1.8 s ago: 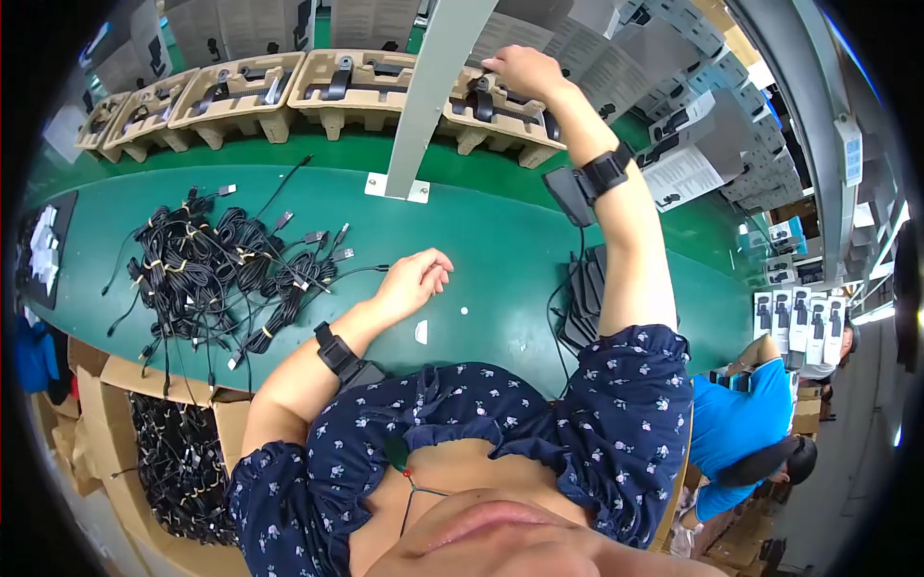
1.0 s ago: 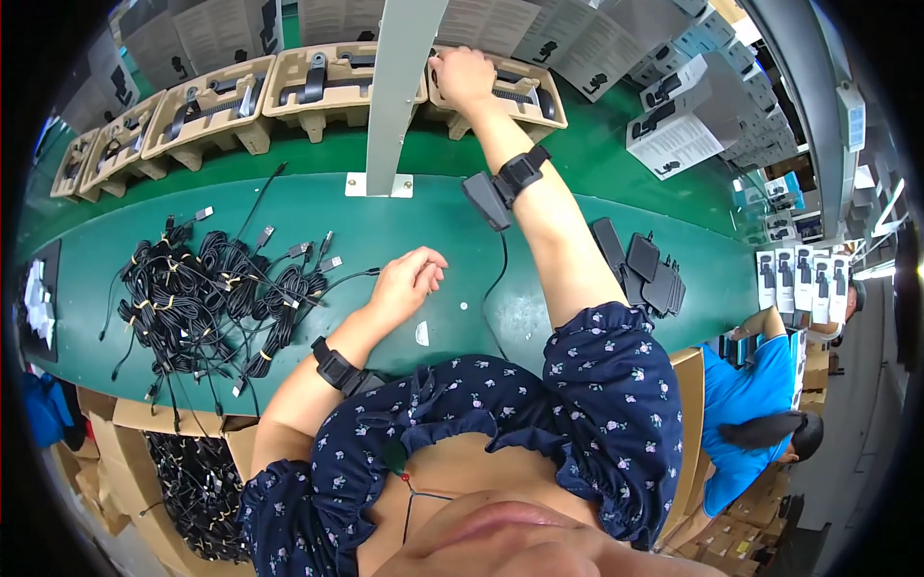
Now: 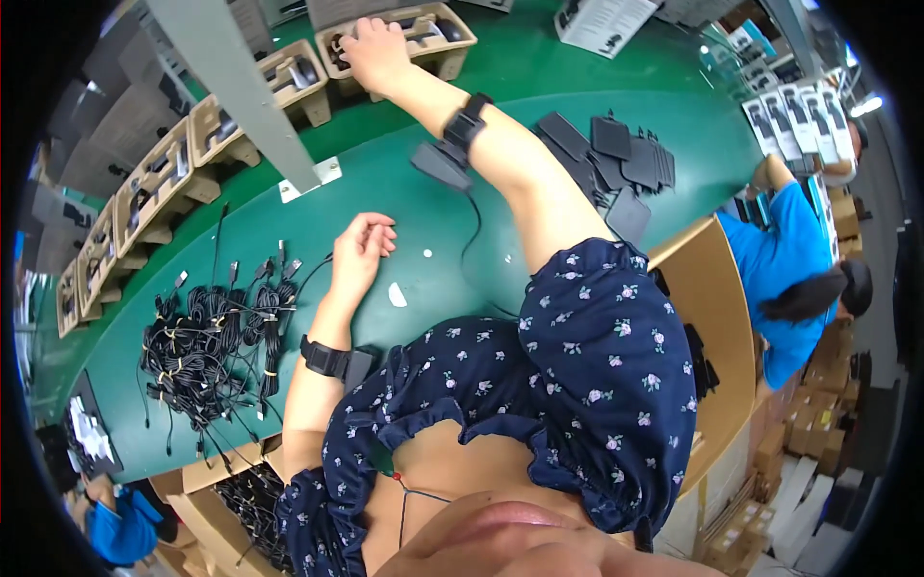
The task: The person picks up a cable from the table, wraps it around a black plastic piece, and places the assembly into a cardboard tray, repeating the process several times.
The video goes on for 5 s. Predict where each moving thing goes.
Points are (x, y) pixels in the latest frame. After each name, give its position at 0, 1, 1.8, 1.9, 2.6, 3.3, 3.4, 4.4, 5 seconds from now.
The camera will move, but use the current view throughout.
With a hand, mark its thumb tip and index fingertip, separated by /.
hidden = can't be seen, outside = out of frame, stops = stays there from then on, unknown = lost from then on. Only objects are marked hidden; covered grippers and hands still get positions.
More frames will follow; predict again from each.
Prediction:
flat black plastic pad: hidden (456, 14) (346, 82) stops
coiled black USB cable: hidden hidden hidden hidden (213, 337) (349, 183) (339, 205) (431, 27) outside
left hand: (383, 226)/(392, 223) (377, 228)/(385, 223) (385, 230)/(394, 225) (387, 226)/(396, 222) (402, 217)/(404, 193) (364, 199)/(351, 178) (358, 197)/(386, 184) (397, 239)/(397, 223) (403, 245)/(405, 236)
right hand: (349, 59)/(352, 46) outside (319, 111)/(313, 102) (297, 143)/(289, 139) (236, 303)/(221, 283) (361, 155)/(349, 150) (361, 161)/(351, 155) (442, 17)/(451, 13) (319, 20)/(320, 16)

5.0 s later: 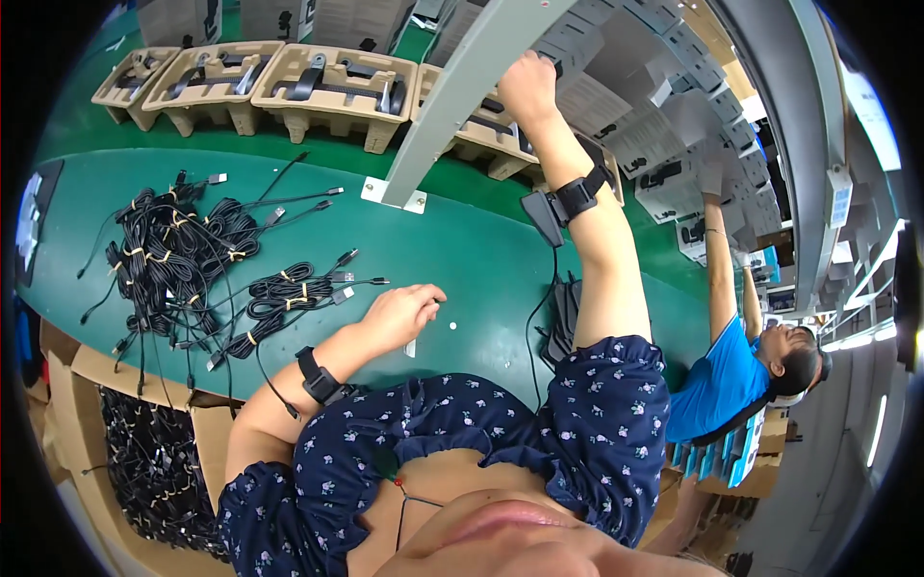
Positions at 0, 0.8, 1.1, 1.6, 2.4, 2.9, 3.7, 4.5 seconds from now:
coiled black USB cable: (550, 65) (445, 82) (457, 84) (467, 93) (488, 115) (504, 124) stops
flat black plastic pad: hidden hidden hidden hidden (632, 312) (624, 310) (616, 160) (564, 143)
left hand: (437, 306)/(441, 300) (453, 308)/(458, 303) (451, 304)/(457, 300) (446, 308)/(454, 305) (425, 295)/(433, 295) (423, 290)/(433, 292) (423, 298)/(432, 299) (441, 306)/(450, 306)
right hand: (502, 76)/(505, 72) (458, 75)/(468, 78) (441, 77)/(451, 76) (431, 84)/(435, 80) (486, 117)/(498, 112) (590, 307)/(607, 272) (618, 138)/(617, 127) (580, 124)/(576, 111)

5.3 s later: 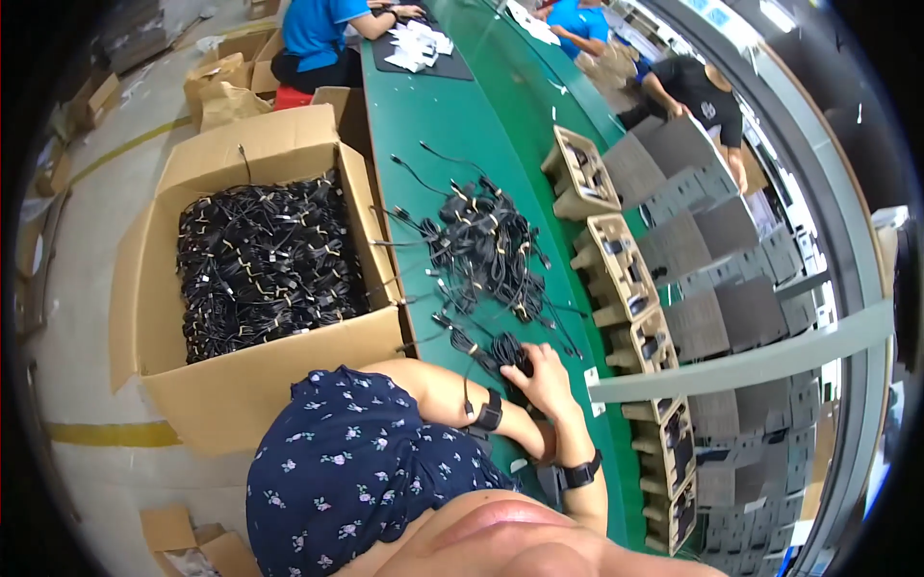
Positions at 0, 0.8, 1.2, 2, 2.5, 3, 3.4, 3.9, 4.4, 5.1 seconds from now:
coiled black USB cable: (508, 353) (645, 380) (655, 409) (613, 425) (610, 437) (570, 445) (576, 452) (574, 473) (635, 475) (686, 389)
left hand: (540, 424)/(557, 414) (607, 425)/(616, 414) (595, 431)/(595, 423) (605, 415)/(605, 437) (604, 425)/(598, 448) (589, 454)/(561, 457) (588, 451)/(564, 463) (575, 453)/(566, 460) (562, 441)/(564, 442) (555, 445)/(557, 449)
right hand: (507, 372)/(526, 346) (649, 382)/(638, 388) (650, 412)/(647, 411) (613, 430)/(614, 429) (616, 435)/(617, 437) (584, 444)/(599, 421) (580, 460)/(587, 449) (576, 477)/(578, 466) (636, 482)/(642, 477) (689, 392)/(690, 395)

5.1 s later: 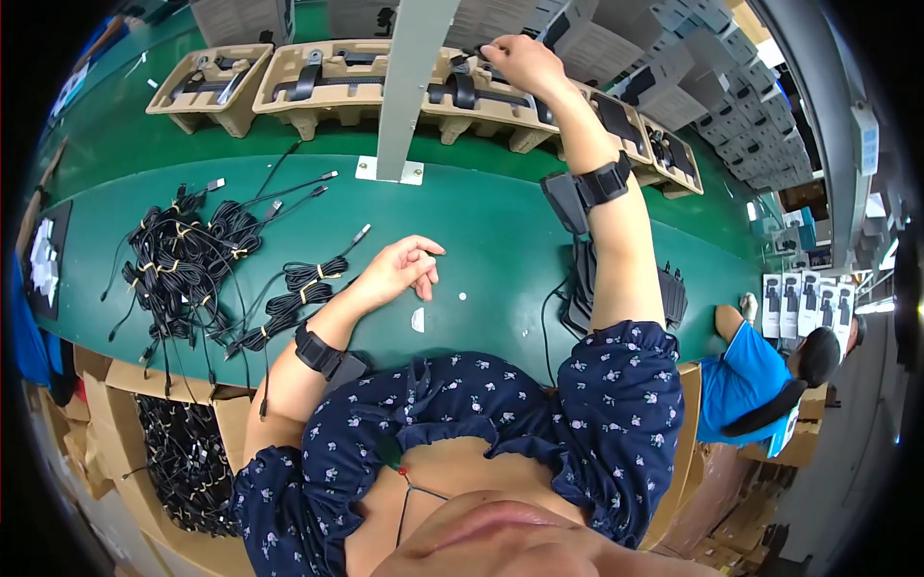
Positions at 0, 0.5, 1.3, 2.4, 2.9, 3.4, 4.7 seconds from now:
coiled black USB cable: (484, 52) (473, 68) (460, 90) (481, 87) (481, 87) (481, 87) hidden
flat black plastic pad: hidden hidden hidden (604, 257) (589, 247) (457, 253) (521, 161)
left hand: (434, 260)/(443, 254) (439, 262)/(450, 254) (435, 262)/(446, 257) (423, 251)/(429, 243) (412, 241)/(419, 234) (421, 248)/(425, 225) (437, 271)/(444, 257)
right hand: (487, 52)/(496, 51) (431, 52)/(447, 48) (447, 67)/(462, 66) (526, 131)/(540, 119) (564, 241)/(593, 226) (450, 237)/(446, 220) (536, 157)/(547, 150)

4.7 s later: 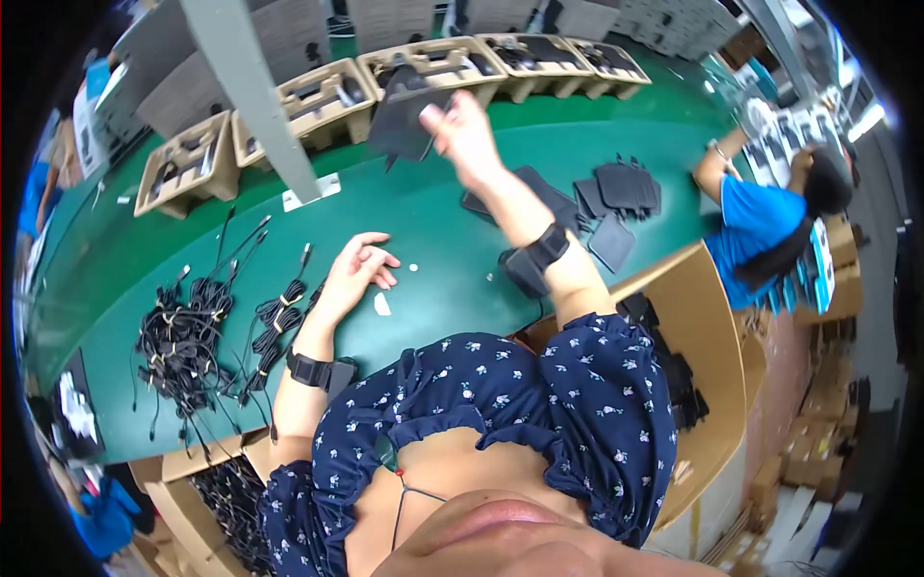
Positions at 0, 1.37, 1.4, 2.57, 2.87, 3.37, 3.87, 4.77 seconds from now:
flat black plastic pad: (406, 121) hidden hidden (512, 45) stops
flat black plastic pad: (481, 202) (490, 190) (488, 190) (383, 41) (386, 47) (390, 53) stops
coiled black USB cable: (282, 303) (282, 303) (282, 303) (282, 303) (282, 303) (280, 305) (292, 297) (350, 174)
left hand: (384, 253)/(389, 238) (384, 250)/(394, 243) (384, 250)/(394, 243) (399, 247)/(408, 239) (405, 246)/(413, 237) (399, 244)/(407, 241) (407, 235)/(415, 235) (325, 215)/(280, 202)
right hand: (423, 111)/(437, 99) (494, 208)/(499, 158) (490, 214)/(495, 161) (381, 13)/outside (380, 43)/(387, 19) (295, 305)/(277, 285) (295, 304)/(298, 280) (357, 177)/(348, 164)

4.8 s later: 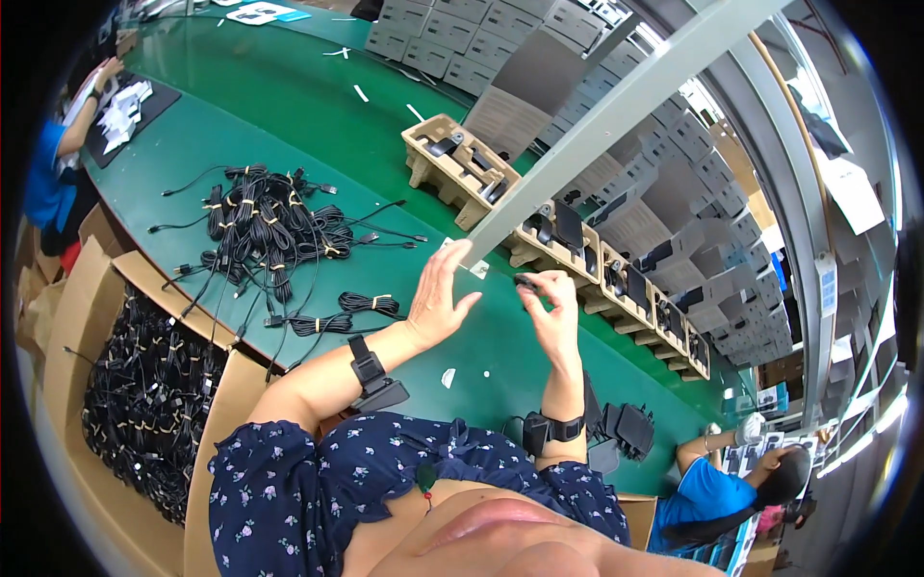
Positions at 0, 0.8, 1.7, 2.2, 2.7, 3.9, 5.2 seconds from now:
coiled black USB cable: (528, 287) (499, 308) (585, 229) (552, 231) hidden hidden hidden
left hand: (476, 290)/(472, 252) (482, 306)/(491, 331) (484, 327)/(481, 338) (481, 333)/(480, 341) (483, 335)/(483, 342) (406, 166)/(401, 144) (361, 164)/(351, 152)
right hand: (524, 291)/(527, 279) (506, 306)/(524, 286) (588, 233)/(592, 227) (566, 208)/(567, 208) (559, 214)/(567, 214) (547, 225)/(553, 227) (555, 226)/(563, 233)

